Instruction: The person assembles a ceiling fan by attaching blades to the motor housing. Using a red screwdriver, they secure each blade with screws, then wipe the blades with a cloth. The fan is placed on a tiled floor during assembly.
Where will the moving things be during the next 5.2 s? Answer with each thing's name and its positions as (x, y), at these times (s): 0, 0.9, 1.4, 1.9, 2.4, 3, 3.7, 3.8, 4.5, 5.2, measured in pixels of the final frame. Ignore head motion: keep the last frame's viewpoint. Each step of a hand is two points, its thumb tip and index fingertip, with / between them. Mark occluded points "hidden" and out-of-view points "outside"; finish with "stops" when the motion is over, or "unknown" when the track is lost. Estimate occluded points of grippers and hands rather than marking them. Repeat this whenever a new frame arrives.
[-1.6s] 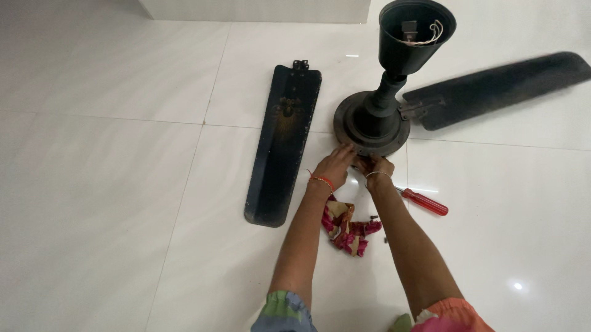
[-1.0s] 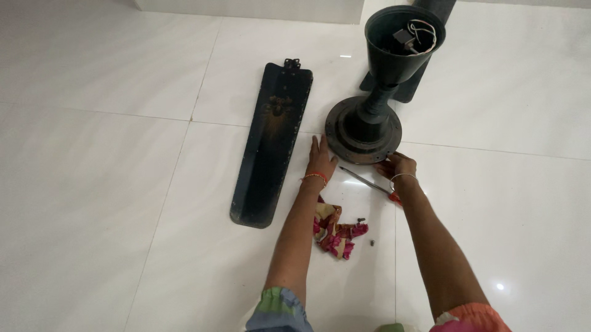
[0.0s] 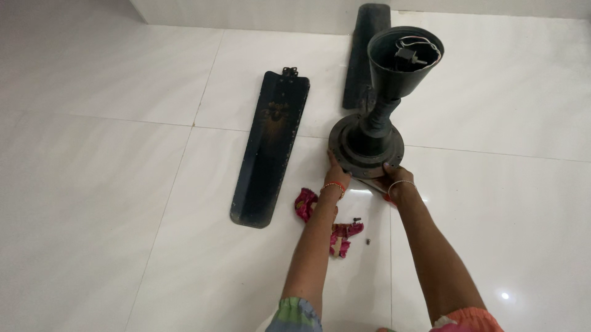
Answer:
black fan blade: (270, 150) (270, 146) (291, 143) (360, 156) (421, 177) (511, 172) (520, 194) (514, 199) (520, 233) (495, 221)
left hand: (349, 175)/(325, 150) (253, 188)/(237, 179) (286, 170)/(273, 168) (313, 145)/(315, 147) (359, 167)/(362, 169) (350, 172)/(350, 170) (339, 156)/(335, 157) (338, 156)/(332, 156) (355, 168)/(356, 182) (398, 175)/(398, 182)
right hand: (385, 165)/(382, 170) (283, 181)/(289, 174) (321, 161)/(324, 153) (426, 177)/(423, 168) (364, 199)/(362, 155) (468, 170)/(455, 165) (482, 180)/(476, 165) (487, 180)/(482, 167) (455, 178)/(466, 186) (445, 172)/(455, 179)

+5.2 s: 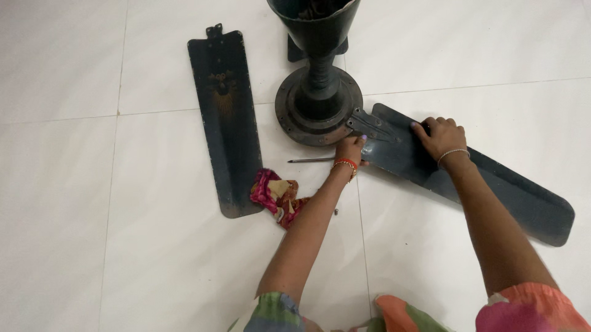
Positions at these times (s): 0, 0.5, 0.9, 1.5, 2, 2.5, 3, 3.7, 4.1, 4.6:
black fan blade: (466, 175) (455, 184) (455, 184) (455, 184) (458, 179) (474, 170) (470, 171) (469, 172) (465, 175) (466, 177)
pink floral cloth: (279, 197) (279, 197) (280, 205) (276, 205) (265, 186) stops
small dark screw: hidden hidden hidden (330, 188) (347, 156) (367, 119) (365, 107) (353, 103) stops
left hand: (366, 135)/(367, 141) (331, 154)/(327, 153) (278, 207)/(285, 203) (280, 182)/(284, 180) (364, 137)/(355, 149) (367, 125)/(365, 139) (362, 120)/(361, 141) (362, 119)/(365, 128) stops
right hand: (414, 125)/(426, 130) (358, 154)/(360, 144) (323, 202)/(314, 192) (332, 188)/(335, 183) (402, 124)/(400, 117) (372, 121)/(370, 112) (370, 108)/(369, 102) (359, 106)/(355, 99) (352, 103)/(358, 100) (357, 106)/(358, 104)

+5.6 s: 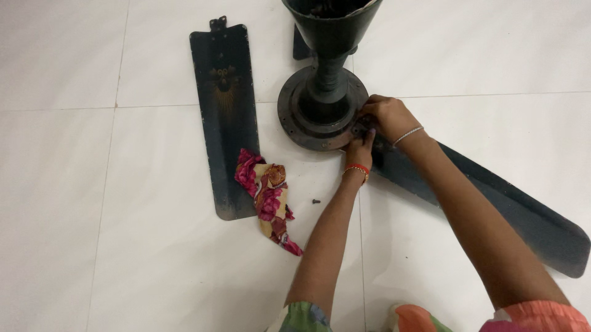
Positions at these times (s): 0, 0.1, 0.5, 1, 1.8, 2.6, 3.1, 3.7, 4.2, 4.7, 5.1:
black fan blade: (485, 200) (485, 199) (485, 201) (484, 197) (486, 196) (487, 190) (485, 190) (481, 189) stops
small dark screw: hidden hidden hidden hidden hidden hidden hidden hidden hidden (344, 200) (358, 178)
left hand: (373, 129)/(372, 139) (373, 128)/(372, 139) (372, 129)/(372, 142) (373, 129)/(374, 142) (374, 133)/(374, 136) (371, 136)/(371, 140) (372, 137)/(373, 139) (372, 140)/(373, 138) (374, 133)/(374, 134) (341, 159)/(342, 162) (344, 169)/(342, 171)
right hand: (372, 119)/(359, 112) (377, 120)/(364, 114) (373, 120)/(369, 111) (372, 124)/(368, 109) (370, 120)/(369, 107) (361, 115)/(374, 116) (361, 116)/(373, 121) (360, 116)/(372, 120) (361, 117)/(375, 115) (355, 195)/(355, 190) (361, 180)/(362, 174)

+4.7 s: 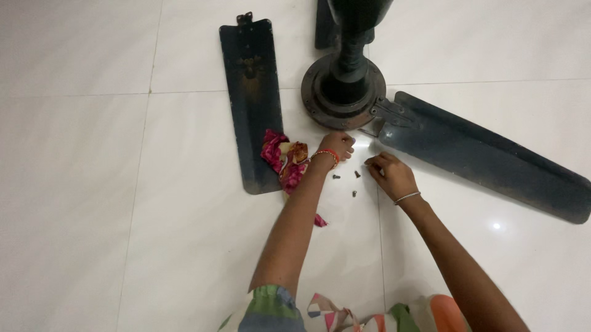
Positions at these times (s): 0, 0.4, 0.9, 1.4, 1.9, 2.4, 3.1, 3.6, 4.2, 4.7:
small dark screw: (357, 173) (371, 151) (372, 107) (368, 108) (369, 109) hidden hidden hidden hidden hidden
left hand: (354, 140)/(354, 144) (357, 147)/(355, 151) (387, 126)/(388, 135) (385, 124)/(386, 136) (385, 123)/(388, 141) (384, 125)/(389, 139) (384, 126)/(389, 139) (383, 129)/(385, 138) stops
right hand: (368, 167)/(368, 164) (374, 154)/(375, 148) (379, 111)/(374, 105) (384, 112)/(373, 105) (379, 120)/(375, 109) (368, 108)/(381, 106) (368, 110)/(379, 103) (363, 112)/(377, 102) (370, 110)/(377, 104) (368, 111)/(377, 106)

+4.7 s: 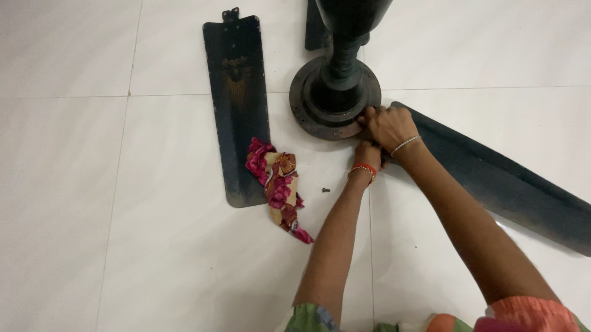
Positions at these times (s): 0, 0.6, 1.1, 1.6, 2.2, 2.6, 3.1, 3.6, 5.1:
black fan blade: (491, 180) (490, 177) (495, 183) (488, 182) (501, 188) (501, 188) (502, 175) (522, 188) (496, 180)
red-handled screwdriver: hidden hidden hidden (364, 155) (363, 143) (468, 82) (453, 74) (440, 77) (433, 70)
left hand: (380, 142)/(383, 148) (382, 141)/(383, 150) (369, 148)/(369, 140) (336, 156)/(336, 151) (331, 138)/(332, 137) (377, 140)/(369, 146) (387, 129)/(391, 143) stops
right hand: (366, 122)/(376, 117) (371, 119)/(376, 117) (381, 113)/(401, 118) (413, 141)/(416, 136) (371, 161)/(374, 131) (481, 70)/(505, 54) (459, 62)/(490, 40) (446, 76)/(491, 15) (455, 45)/outside

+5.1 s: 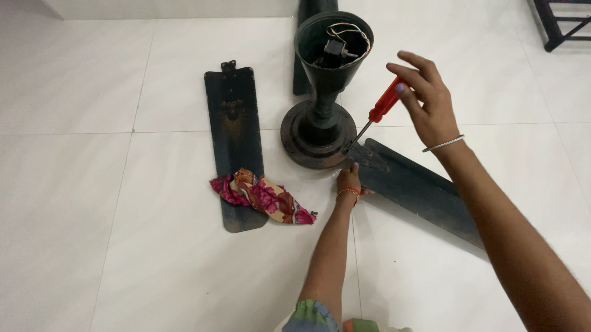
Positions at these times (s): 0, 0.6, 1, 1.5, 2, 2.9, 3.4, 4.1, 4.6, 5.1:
red-handled screwdriver: (379, 112) (374, 116) (374, 116) (374, 121) (370, 117) (371, 118) (372, 120) (378, 121) (371, 120) (400, 106)
left hand: (355, 161)/(361, 175) (355, 160)/(357, 172) (354, 160)/(358, 173) (353, 160)/(356, 175) (353, 160)/(358, 173) (355, 160)/(352, 169) (355, 160)/(350, 168) stops
right hand: (391, 94)/(390, 66) (382, 92)/(381, 69) (384, 89)/(382, 63) (382, 100)/(379, 81) (382, 95)/(372, 68) (381, 99)/(372, 72) (378, 103)/(377, 76) (380, 92)/(402, 101) (368, 87)/(371, 96) (411, 83)/(421, 79)

